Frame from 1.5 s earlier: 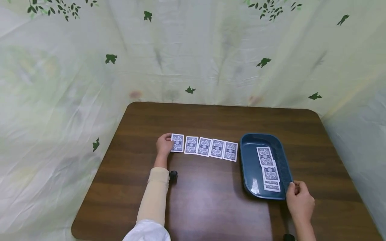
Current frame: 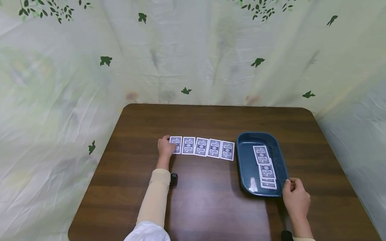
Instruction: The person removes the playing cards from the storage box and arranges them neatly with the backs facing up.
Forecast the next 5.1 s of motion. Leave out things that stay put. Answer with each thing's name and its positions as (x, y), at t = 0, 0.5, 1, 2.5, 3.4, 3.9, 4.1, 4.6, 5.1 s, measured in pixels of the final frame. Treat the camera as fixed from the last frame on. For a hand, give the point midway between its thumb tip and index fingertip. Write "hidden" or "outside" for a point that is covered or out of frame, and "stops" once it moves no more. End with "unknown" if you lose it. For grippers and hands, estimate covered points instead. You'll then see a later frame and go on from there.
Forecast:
blue-backed playing card: (261, 155) (261, 155) (261, 155) (263, 157) (266, 155) (260, 155) (255, 153) (219, 145) (167, 144)
left hand: (167, 140) (211, 128) (253, 148) (252, 154) (257, 147) (252, 143) (247, 141) (209, 135) (156, 138)

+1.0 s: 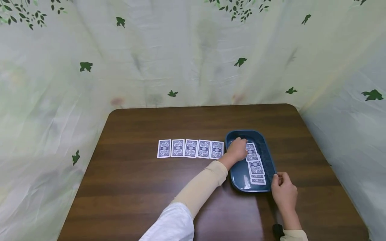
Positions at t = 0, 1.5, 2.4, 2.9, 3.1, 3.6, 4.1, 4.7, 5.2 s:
blue-backed playing card: (251, 152) (251, 154) (253, 152) (248, 153) (243, 151) (207, 146) (155, 148) (148, 150) (148, 149)
left hand: (241, 147) (240, 152) (244, 145) (240, 142) (234, 139) (196, 137) (143, 143) (135, 147) (136, 147)

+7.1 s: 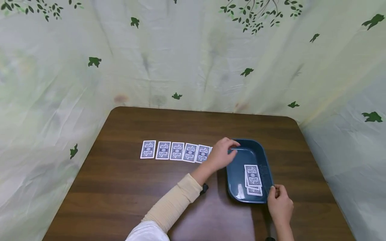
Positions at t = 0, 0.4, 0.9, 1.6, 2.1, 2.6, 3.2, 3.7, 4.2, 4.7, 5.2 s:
blue-backed playing card: (253, 175) (253, 175) (253, 174) (255, 174) (252, 169) (227, 164) (213, 176) (215, 177) stops
left hand: (231, 147) (247, 166) (246, 172) (248, 164) (246, 158) (216, 153) (202, 166) (206, 169) (206, 170) (207, 170) (227, 154)

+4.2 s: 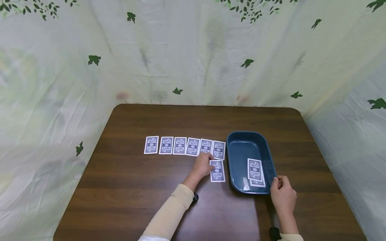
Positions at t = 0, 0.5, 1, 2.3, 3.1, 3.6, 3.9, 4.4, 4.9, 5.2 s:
blue-backed playing card: (255, 169) (255, 169) (255, 169) (255, 171) (256, 170) (255, 168) (255, 168) (254, 162) (232, 156) (218, 163)
left hand: (209, 164) (209, 164) (229, 148) (247, 167) (248, 163) (248, 159) (249, 158) (245, 150) (222, 144) (209, 151)

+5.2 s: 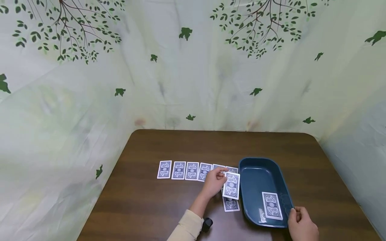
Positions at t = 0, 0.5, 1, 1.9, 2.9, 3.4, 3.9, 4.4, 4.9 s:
blue-backed playing card: (231, 185) (214, 193) (214, 195) (213, 197) (214, 198) (216, 195) stops
left hand: (222, 174) (205, 184) (203, 186) (203, 189) (206, 189) (224, 179) (259, 190) (261, 197) (261, 201)

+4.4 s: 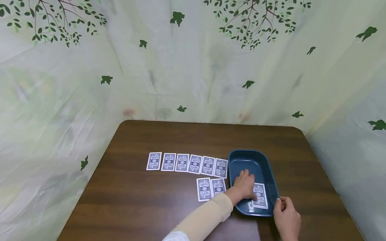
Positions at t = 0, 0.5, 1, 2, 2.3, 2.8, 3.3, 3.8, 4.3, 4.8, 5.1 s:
blue-backed playing card: (259, 195) (259, 196) (260, 196) (260, 190) (257, 186) (248, 181) (232, 179) (200, 185) (191, 187) stops
left hand: (249, 189) (249, 193) (251, 191) (253, 178) (250, 174) (239, 169) (221, 168) (191, 175) (181, 179) stops

